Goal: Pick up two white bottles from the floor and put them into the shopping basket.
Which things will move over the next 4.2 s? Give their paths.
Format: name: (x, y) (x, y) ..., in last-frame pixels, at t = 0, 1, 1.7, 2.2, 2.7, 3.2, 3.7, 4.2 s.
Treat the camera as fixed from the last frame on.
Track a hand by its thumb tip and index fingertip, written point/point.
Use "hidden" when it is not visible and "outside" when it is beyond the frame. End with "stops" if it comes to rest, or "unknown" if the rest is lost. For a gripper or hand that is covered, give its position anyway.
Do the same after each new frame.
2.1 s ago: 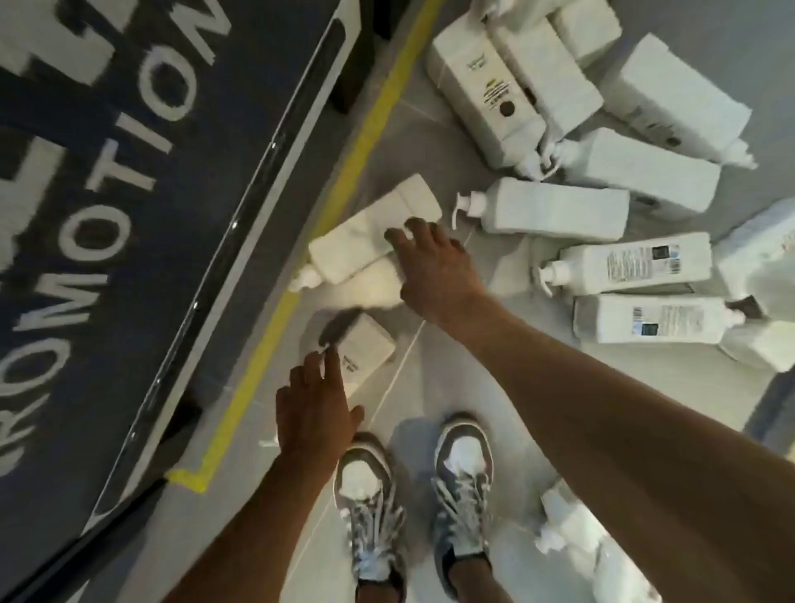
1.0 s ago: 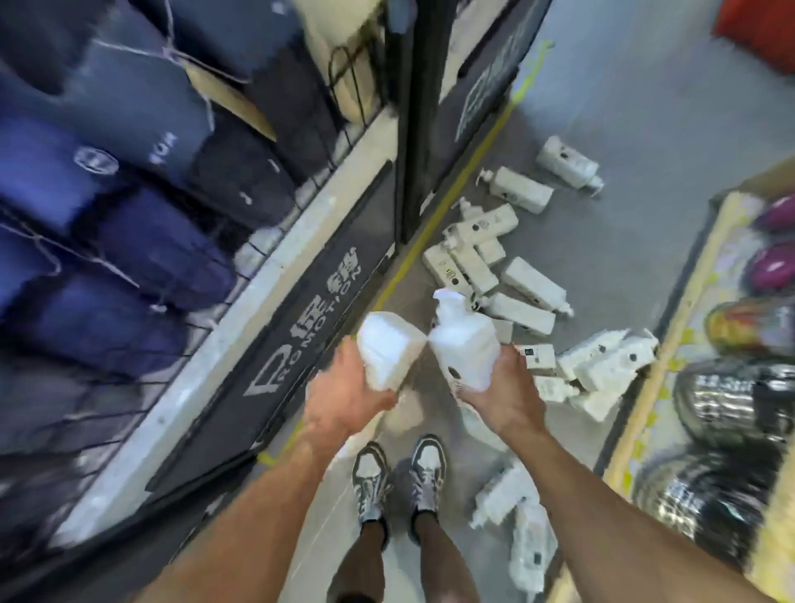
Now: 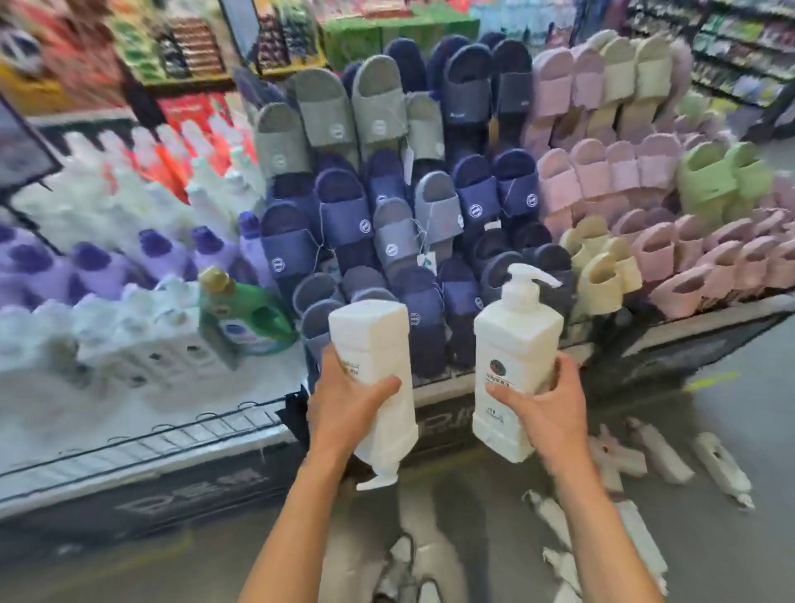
white pump bottle: (376, 383) outside outside hidden hidden hidden hidden hidden
white pump bottle: (513, 375) outside outside outside outside outside hidden outside
left hand: (399, 380)/(353, 351) outside outside unknown
right hand: (489, 392)/(534, 357) outside outside outside outside outside unknown

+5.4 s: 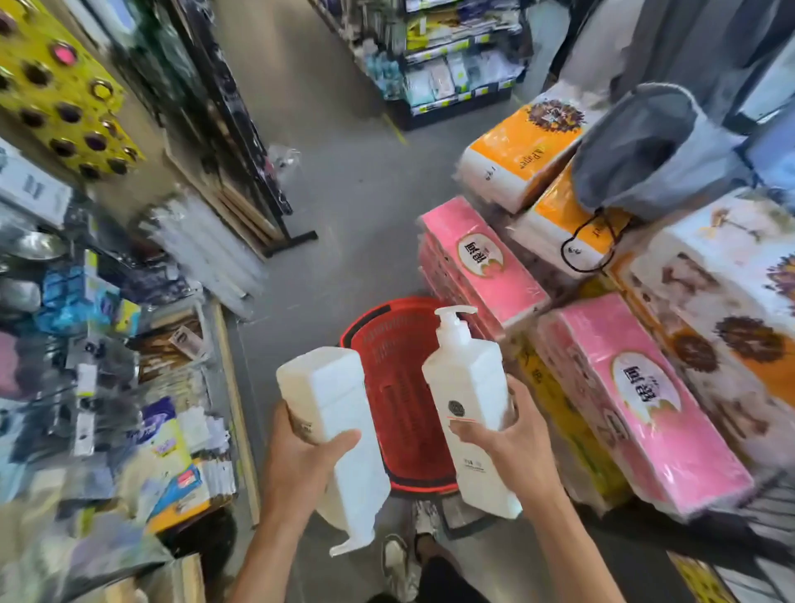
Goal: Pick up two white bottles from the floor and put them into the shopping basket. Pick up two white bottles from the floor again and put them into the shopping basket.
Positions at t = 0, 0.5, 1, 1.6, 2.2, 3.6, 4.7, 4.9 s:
white pump bottle: (337, 439) (371, 420) (392, 410) (401, 424) (405, 433) (405, 433) hidden hidden
white pump bottle: (472, 420) (459, 424) (439, 424) (434, 426) (428, 427) (428, 427) hidden hidden
left hand: (358, 435)/(313, 402) (391, 379)/(362, 362) (406, 375)/(384, 368) (412, 394)/(389, 392) (410, 375)/(404, 365) (694, 562)/(734, 508) unknown
right hand: (454, 426)/(490, 378) (432, 376)/(462, 350) (417, 384)/(438, 370) (420, 401)/(434, 391) (421, 383)/(426, 372) outside unknown

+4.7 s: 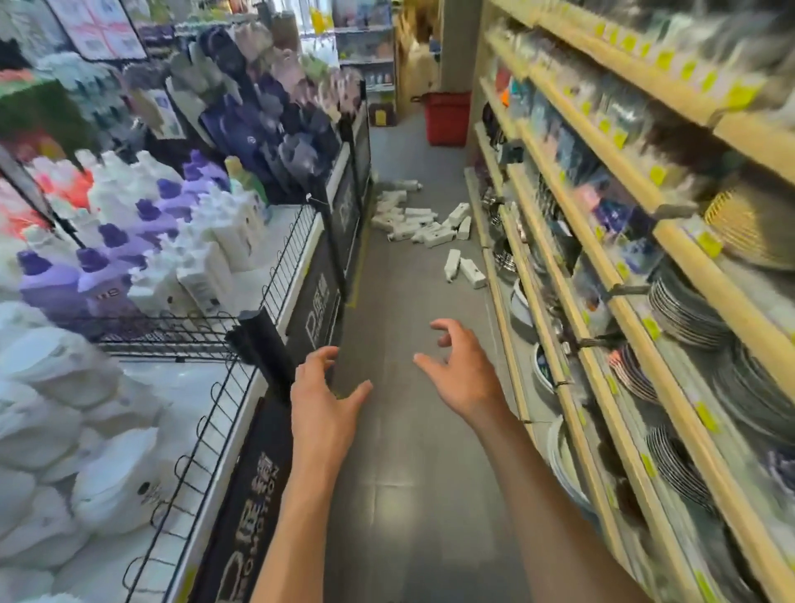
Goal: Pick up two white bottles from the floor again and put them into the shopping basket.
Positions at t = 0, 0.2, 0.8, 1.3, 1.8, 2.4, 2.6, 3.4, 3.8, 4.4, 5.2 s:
left hand: (369, 384)/(341, 351) (364, 329)/(339, 297) (411, 246)/(392, 215) (410, 204)/(397, 179) (397, 167)/(386, 145) (414, 139)/(404, 119) (411, 138)/(400, 117) (428, 119)/(424, 103) (438, 107)/(438, 92) (439, 119)/(438, 110) (441, 189)/(440, 187)
right hand: (416, 353)/(431, 324) (417, 315)/(433, 290) (455, 232)/(468, 216) (456, 203)/(467, 192) (437, 164)/(448, 153) (457, 138)/(466, 132) (453, 136)/(460, 131) (456, 116)/(467, 107) (462, 109)/(469, 103) (461, 111)/(465, 105) (472, 199)/(474, 198)

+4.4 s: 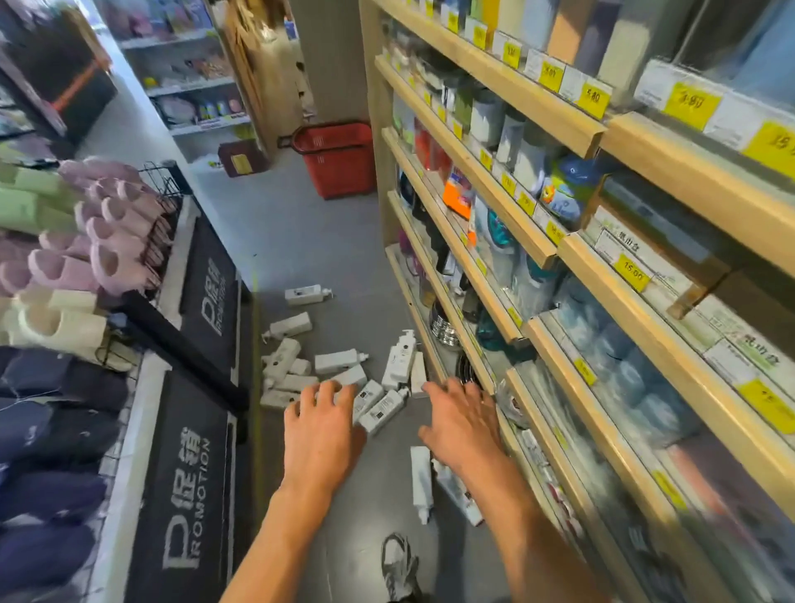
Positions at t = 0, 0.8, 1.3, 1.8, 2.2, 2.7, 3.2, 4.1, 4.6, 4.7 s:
white pump bottle: (421, 479) (421, 479) (421, 479) (419, 470) (402, 452) (335, 382) (234, 430) outside hidden hidden
white pump bottle: (461, 496) (461, 496) (461, 496) (452, 484) (444, 451) (418, 380) (330, 374) outside outside hidden
left hand: (356, 446)/(347, 404) (387, 454)/(381, 436) (407, 478)/(401, 464) (433, 470)/(408, 461) (415, 449)/(394, 439) (351, 382)/(321, 370) (250, 413)/(196, 417) outside unknown
right hand: (419, 419)/(424, 377) (455, 457)/(455, 437) (443, 480)/(451, 469) (446, 502)/(460, 481) (437, 462)/(453, 449) (405, 390)/(432, 373) (327, 394)/(337, 358) outside outside unknown

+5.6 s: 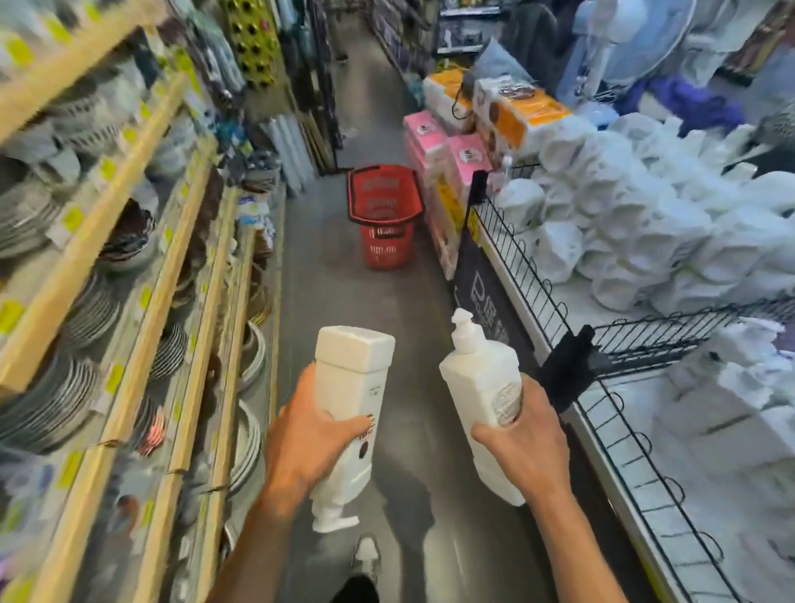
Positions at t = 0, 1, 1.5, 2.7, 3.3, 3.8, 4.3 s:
white pump bottle: (348, 416) (320, 235) (318, 203) (331, 129) (330, 112) (340, 103) (353, 147)
white pump bottle: (488, 416) (414, 272) (398, 225) (389, 165) (382, 140) (391, 145) (390, 177)
left hand: (367, 424)/(332, 369) (328, 214)/(306, 195) (327, 177)/(307, 166) (339, 104)/(327, 98) (334, 87)/(327, 81) (346, 79)/(340, 76) (362, 126)/(356, 122)
right hand: (475, 431)/(507, 380) (388, 245)/(407, 218) (377, 192)/(394, 168) (370, 122)/(388, 111) (362, 97)/(377, 88) (374, 97)/(391, 93) (382, 129)/(398, 131)

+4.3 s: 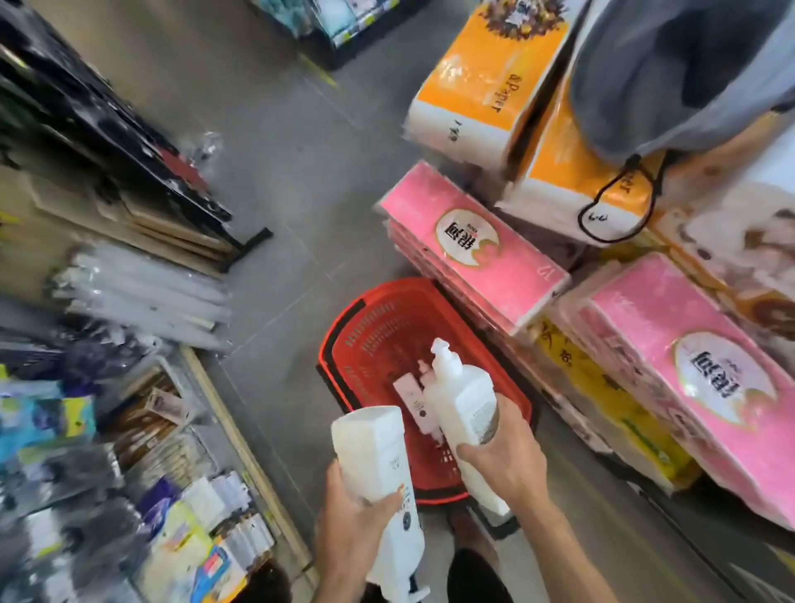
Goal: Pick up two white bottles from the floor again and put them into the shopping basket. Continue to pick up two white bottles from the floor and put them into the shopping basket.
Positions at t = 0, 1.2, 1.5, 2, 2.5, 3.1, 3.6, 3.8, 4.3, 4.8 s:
white pump bottle: (379, 494) (416, 411) (430, 406) (430, 406) (430, 406) hidden hidden hidden hidden hidden
white pump bottle: (470, 431) (458, 402) (456, 392) (456, 392) (456, 392) hidden hidden hidden hidden hidden
left hand: (404, 500)/(360, 457) (419, 399)/(399, 401) (427, 403)/(415, 388) (418, 355)/(418, 328) (563, 456)/(604, 409) unknown
right hand: (456, 449)/(484, 398) (446, 396)/(453, 382) (448, 396)/(450, 375) (476, 379)/(475, 351) (675, 564)/(704, 515) unknown

